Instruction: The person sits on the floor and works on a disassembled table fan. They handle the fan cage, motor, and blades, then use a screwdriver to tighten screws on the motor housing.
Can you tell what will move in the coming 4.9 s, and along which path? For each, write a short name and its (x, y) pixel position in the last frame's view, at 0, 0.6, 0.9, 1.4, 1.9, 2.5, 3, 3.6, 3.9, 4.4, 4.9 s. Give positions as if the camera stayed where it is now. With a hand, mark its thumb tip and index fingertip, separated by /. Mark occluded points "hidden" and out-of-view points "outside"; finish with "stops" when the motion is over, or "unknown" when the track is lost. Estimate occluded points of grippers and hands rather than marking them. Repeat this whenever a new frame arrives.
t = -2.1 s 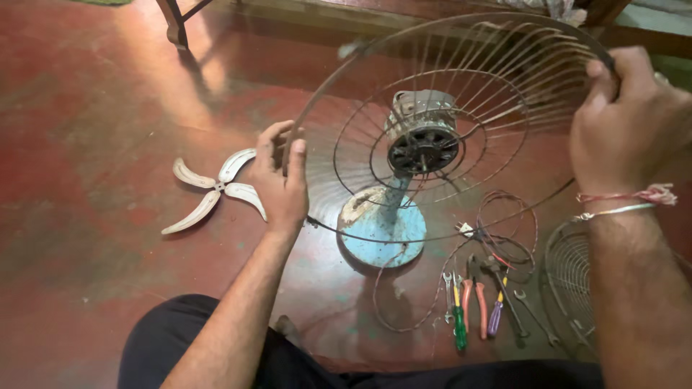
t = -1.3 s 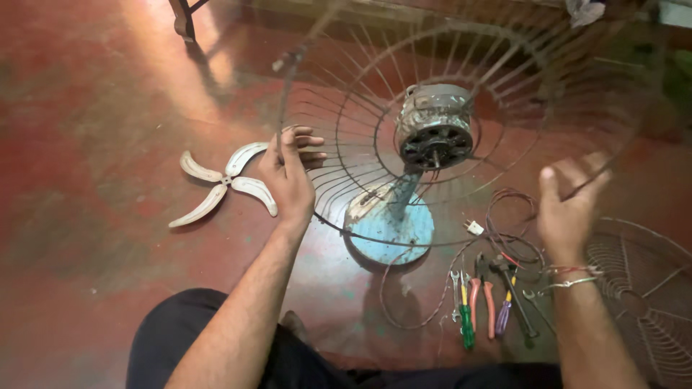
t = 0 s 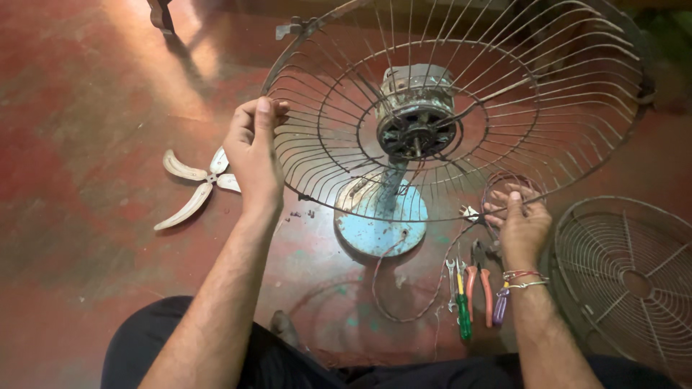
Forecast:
left hand: (262, 102)/(276, 106) (260, 101)/(273, 100) (259, 101)/(273, 100) (261, 98)/(271, 100) (264, 95)/(273, 96) (270, 90)/(278, 91) (269, 89)/(278, 92) (269, 90)/(279, 94) (268, 91)/(278, 94) (268, 91)/(277, 94) (269, 101)/(279, 101)
right hand: (514, 193)/(510, 187) (510, 193)/(505, 188) (510, 193)/(505, 190) (507, 195)/(502, 190) (505, 197)/(499, 193) stops

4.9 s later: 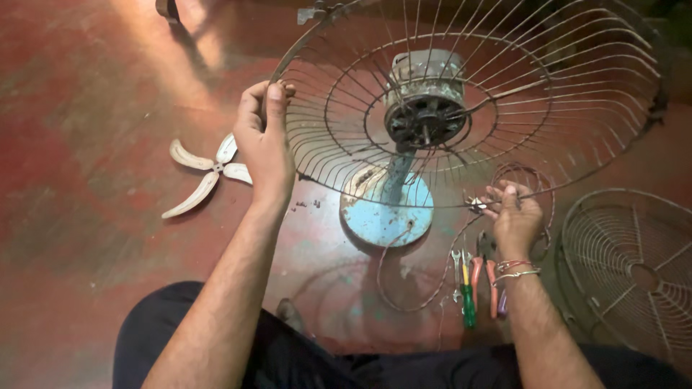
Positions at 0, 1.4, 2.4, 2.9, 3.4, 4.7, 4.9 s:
rusty wide-spaced wire fan cage: (456, 91) (453, 124) (424, 138) stops
left hand: (273, 87)/(283, 87) (300, 135)/(277, 111) (282, 211)/(287, 208) (284, 211)/(288, 207) (297, 218)/(295, 206) (275, 209)/(279, 204) (269, 203)/(272, 200)
right hand: (510, 187)/(503, 183) (463, 223)/(477, 228) (319, 237)/(318, 228) (303, 218)/(303, 197) (304, 234)/(304, 217) (318, 219)/(318, 205) (319, 221)/(318, 213)

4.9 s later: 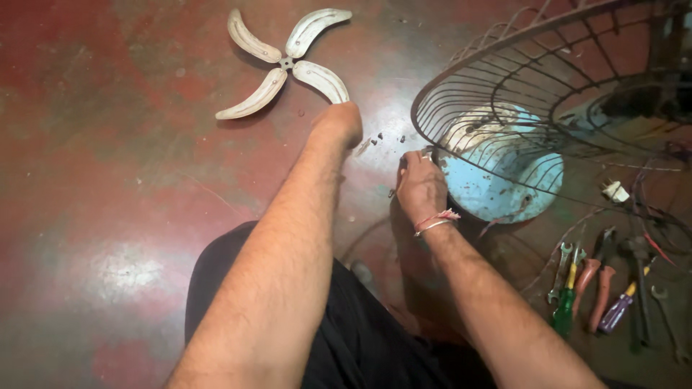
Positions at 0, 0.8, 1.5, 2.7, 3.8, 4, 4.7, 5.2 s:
rusty wide-spaced wire fan cage: (600, 97) (600, 97) (600, 97) (600, 97) (600, 97) (600, 97) (600, 97) (637, 79)
small dark screw: hidden hidden hidden (416, 211) (430, 216) (462, 213) (623, 169) outside
left hand: (346, 132)/(347, 127) (351, 160)/(352, 160) (372, 187)/(370, 180) (376, 189)/(368, 176) (384, 184)/(372, 177) (389, 185)/(382, 173) (532, 185)/(535, 164) outside
right hand: (405, 169)/(407, 159) (392, 200)/(392, 184) (404, 215)/(395, 207) (420, 218)/(424, 199) (438, 219)/(437, 209) (466, 219)/(468, 212) (637, 177)/(643, 169) outside

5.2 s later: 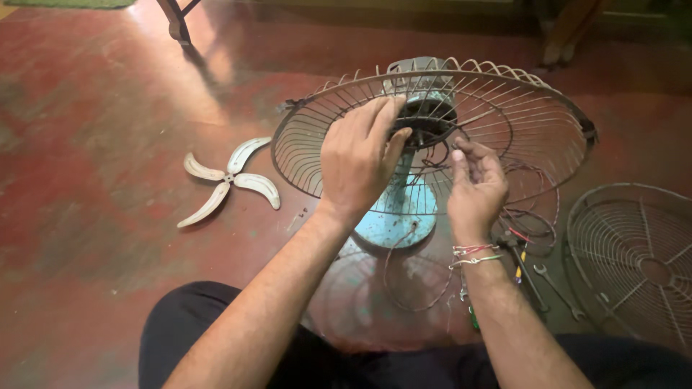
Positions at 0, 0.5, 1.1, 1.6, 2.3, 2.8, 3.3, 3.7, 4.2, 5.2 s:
rusty wide-spaced wire fan cage: (432, 135) (433, 135) (431, 136) (445, 113) (447, 100) stops
small dark screw: (453, 148) (440, 154) (445, 149) (455, 132) (452, 119) (453, 119) (452, 121) (452, 122) (445, 118) (442, 116)
left hand: (407, 130)/(398, 97) (388, 146)/(366, 151) (390, 144)/(396, 142) (405, 128)/(397, 122) (406, 113)/(397, 98) (403, 124)/(423, 92) (405, 119)/(420, 94) (404, 118)/(419, 93) (402, 120)/(417, 97) (404, 116)/(414, 99)
right hand: (456, 152)/(461, 144) (446, 156)/(449, 150) (450, 155)/(451, 150) (460, 137)/(462, 131) (457, 127)/(462, 120) (458, 126)/(463, 119) (458, 127)/(463, 123) (457, 127)/(464, 121) (445, 123)/(456, 120) (442, 118)/(453, 121)

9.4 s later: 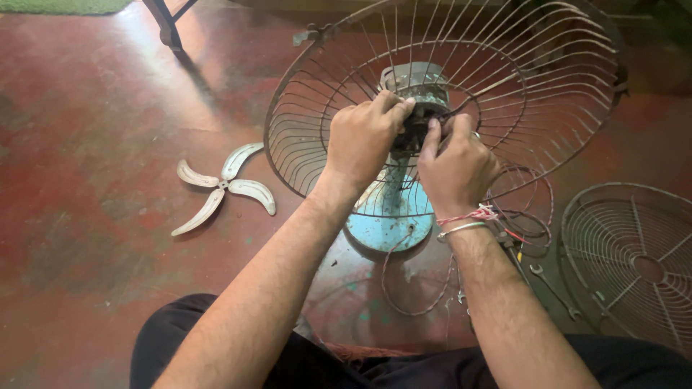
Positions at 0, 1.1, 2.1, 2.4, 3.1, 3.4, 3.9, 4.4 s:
rusty wide-spaced wire fan cage: (438, 102) (437, 104) (435, 101) (438, 117) (412, 136) (407, 145) (409, 147) (434, 128)
left hand: (401, 119)/(409, 105) (400, 119)/(409, 105) (388, 136)/(408, 104) (378, 187)/(378, 169) (356, 238)/(361, 234) (356, 235)/(351, 233) (352, 226)/(350, 227) (369, 208)/(366, 179)
right hand: (433, 122)/(447, 136) (437, 120)/(445, 132) (427, 179)/(439, 184) (400, 206)/(412, 208) (352, 261)/(362, 266) (348, 270)/(348, 271) (343, 267)/(347, 266) (391, 229)/(395, 224)

